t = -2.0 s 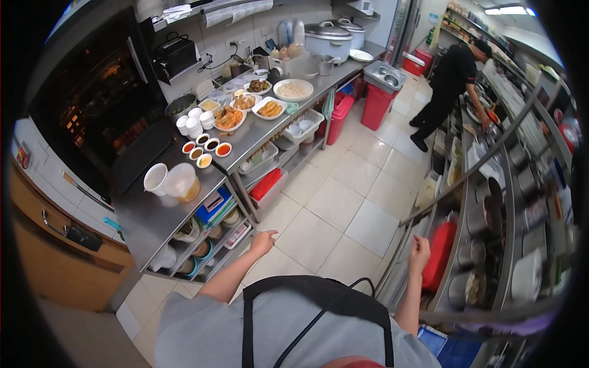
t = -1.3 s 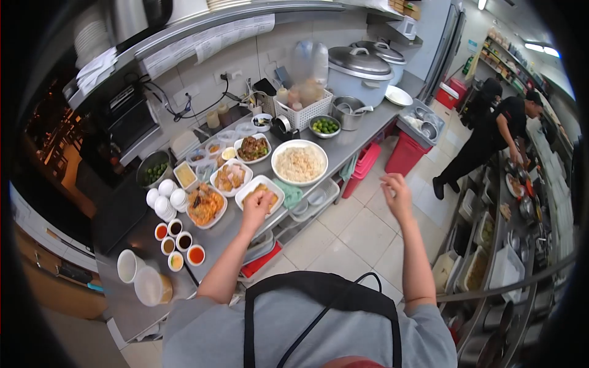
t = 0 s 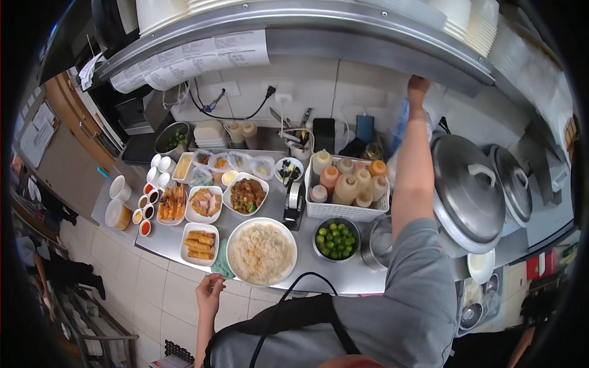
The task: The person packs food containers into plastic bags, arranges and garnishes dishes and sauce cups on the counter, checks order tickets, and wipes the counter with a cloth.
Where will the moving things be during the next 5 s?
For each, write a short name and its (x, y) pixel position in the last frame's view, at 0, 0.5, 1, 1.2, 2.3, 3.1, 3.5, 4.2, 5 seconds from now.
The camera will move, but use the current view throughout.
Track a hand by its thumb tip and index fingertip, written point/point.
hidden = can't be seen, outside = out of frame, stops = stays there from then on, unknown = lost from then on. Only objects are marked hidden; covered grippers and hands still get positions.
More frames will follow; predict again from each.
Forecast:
clear plastic bag: (401, 124) (176, 246) (118, 330) (99, 319) (98, 274) (92, 226) (98, 222) (95, 206) (102, 216)
clear lidded soup tub: (117, 215) (117, 215) (117, 215) (117, 215) (117, 215) (117, 215) (117, 215) (115, 214) (102, 196)
white lidded paper bowl: (120, 189) (120, 189) (120, 189) (120, 189) (120, 189) (120, 189) (116, 188) (107, 182) (107, 182)
left hand: (220, 279)/(220, 275) (215, 295)/(188, 272) (139, 342)/(128, 331) (116, 336)/(117, 334) (90, 280)/(92, 275) (88, 229)/(89, 225) (92, 219)/(94, 215) (93, 204)/(96, 189) (103, 207)/(105, 192)
right hand: (415, 68)/(416, 65) (188, 265)/(188, 260) (85, 309)/(81, 298) (117, 346)/(101, 335) (101, 260)/(100, 263) (94, 224)/(94, 223) (117, 191)/(123, 185) (109, 221)/(120, 214) (93, 202)/(101, 195)

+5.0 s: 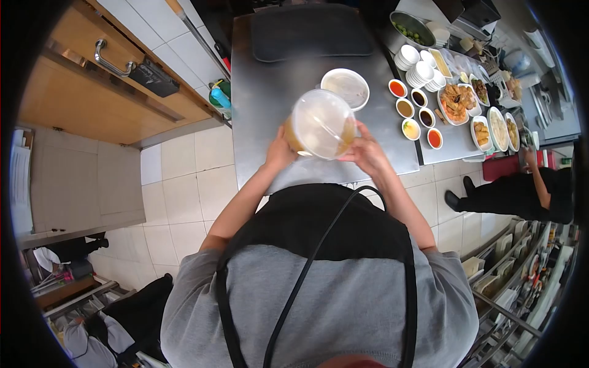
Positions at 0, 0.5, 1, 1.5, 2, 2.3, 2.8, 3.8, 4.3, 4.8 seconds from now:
clear plastic bag: (308, 171) (304, 169) (302, 171) (310, 148) (315, 145) (318, 140) (306, 148) (315, 140) stops
clear lidded soup tub: (322, 125) (313, 134) (309, 135) (313, 142) (310, 146) stops
left hand: (298, 153)/(290, 123) (293, 156)/(280, 131) (279, 146)/(284, 142) (299, 117)/(301, 113) (290, 146)/(282, 145) (273, 128)/(269, 126) (267, 150)/(263, 121) (322, 153)/(306, 118) (322, 131)/(321, 120) (325, 132)/(323, 124)
right hand: (352, 142)/(349, 121) (338, 138)/(338, 118) (334, 136)/(330, 113) (325, 127)/(319, 111) (351, 149)/(354, 143) (370, 123)/(372, 120) (327, 143)/(321, 139) (310, 134)/(312, 126) (312, 120)/(317, 120) (325, 142)/(322, 135)

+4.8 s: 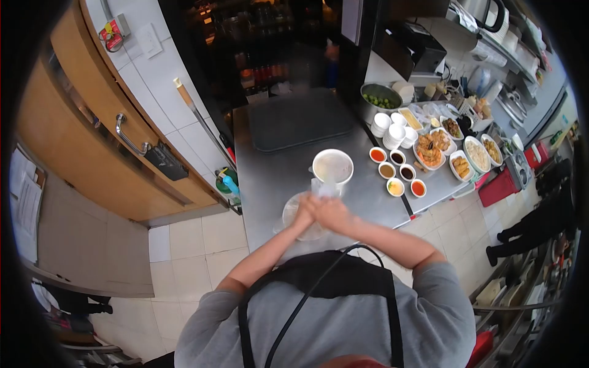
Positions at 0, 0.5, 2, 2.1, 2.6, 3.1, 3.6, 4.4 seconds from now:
left hand: (321, 205)/(319, 199) (316, 215)/(320, 209) (314, 225)/(316, 223) (320, 226)/(321, 223) (306, 228)/(307, 221) (310, 214)/(309, 213) (306, 214)/(307, 209) (310, 216)/(310, 211)
right hand: (321, 213)/(318, 207) (332, 210)/(323, 221) (331, 231)/(332, 235) (332, 203)/(332, 200) (308, 210)/(307, 207) (315, 211)/(315, 210) (313, 210)/(315, 208) (316, 214)/(316, 213)

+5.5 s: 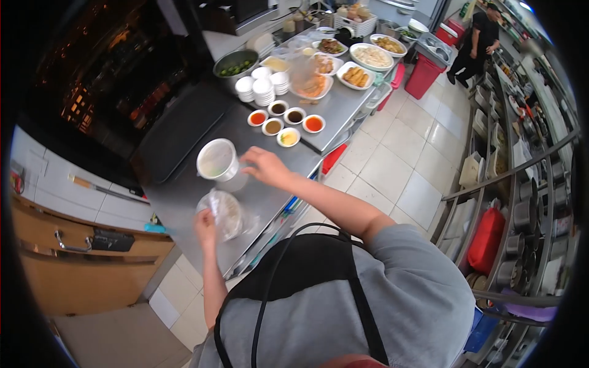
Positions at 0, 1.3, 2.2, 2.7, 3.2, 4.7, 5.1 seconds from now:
red carrier bag: hidden hidden (334, 162) (336, 167) (338, 165) (422, 127) (408, 118)
bin of red bags: hidden (354, 111) (336, 158) (340, 162) stops
left hand: (210, 214)/(208, 212) (353, 143)/(349, 141) (387, 212)/(386, 213) (380, 211)/(380, 211) (380, 199)/(380, 202) (397, 148)/(389, 146) (407, 149)/(410, 148)
right hand: (245, 171)/(246, 163) (379, 78)/(378, 74) (349, 165)/(346, 164) (333, 160)/(330, 159) (340, 160)/(340, 159) (437, 109)/(427, 104) (409, 102)/(411, 104)

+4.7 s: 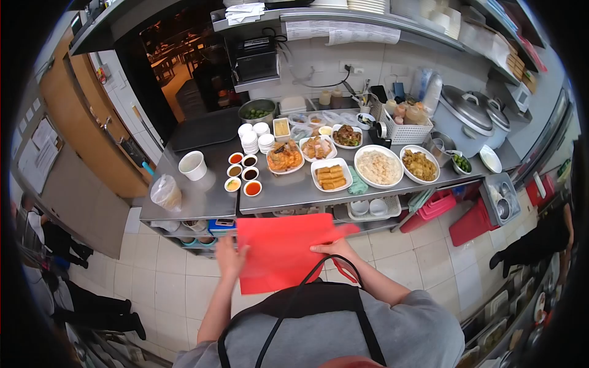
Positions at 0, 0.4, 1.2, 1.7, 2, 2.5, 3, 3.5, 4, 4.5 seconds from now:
clear plastic bag: (166, 191) (166, 191) (166, 191) (166, 191) (166, 191) (158, 189) (135, 162) (158, 208) (171, 186) (176, 186)
clear lidded soup tub: (167, 193) (167, 193) (167, 193) (167, 193) (167, 193) (159, 190) (137, 162) (160, 210) (172, 188) (176, 188)
red carrier bag: (283, 251) (295, 237) (238, 274) (211, 281) (204, 242) (170, 212) (160, 201) (137, 185) (166, 188) (157, 179)
left hand: (245, 244)/(231, 233) (255, 254)/(251, 254) (224, 269)/(221, 259) (182, 291)/(184, 288) (185, 256)/(190, 244) (171, 219)/(176, 207) (154, 187)/(161, 185) (149, 185)/(156, 173) (159, 201)/(163, 184) (150, 195)/(157, 183)
right hand: (312, 249)/(311, 236) (330, 228)/(330, 231) (226, 281)/(216, 276) (227, 284)/(219, 284) (172, 202)/(176, 200) (158, 178)/(159, 171) (140, 155)/(143, 151) (156, 193)/(158, 189) (172, 175)/(172, 174) (178, 176)/(174, 174)

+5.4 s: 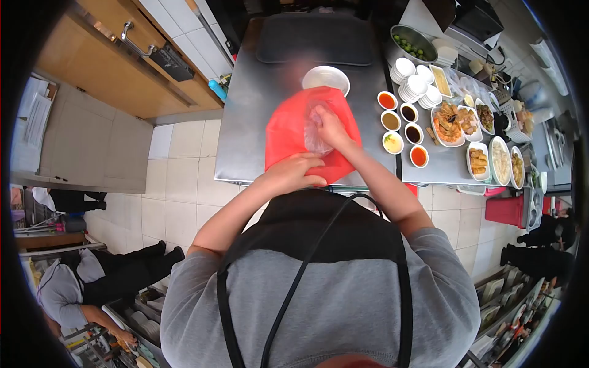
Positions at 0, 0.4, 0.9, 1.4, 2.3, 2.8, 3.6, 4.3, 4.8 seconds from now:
white lidded paper bowl: (326, 81) (324, 85) (355, 59) (328, 126) (341, 111) (344, 105) (310, 113) stops
red carrier bag: (308, 136) (335, 144) (335, 144) (335, 144) (292, 139) (298, 132) (353, 128) (378, 124) (378, 124)
white order ticket: hidden hidden hidden hidden hidden hidden hidden (488, 114) (464, 123)
left hand: (323, 182)/(322, 170) (264, 128)/(259, 98) (266, 140)/(257, 114) (292, 146)/(287, 122) (274, 118)/(278, 123) (264, 121)/(269, 103) (416, 145)/(419, 128) (495, 113)/(488, 101) (467, 120)/(460, 113)
right hand: (315, 117)/(313, 113) (345, 79)/(351, 79) (384, 71)/(379, 65) (355, 125)/(361, 109) (369, 119)/(376, 104) (375, 105)/(379, 91) (511, 72)/(504, 62) (490, 127)/(489, 128) (508, 132)/(507, 135)

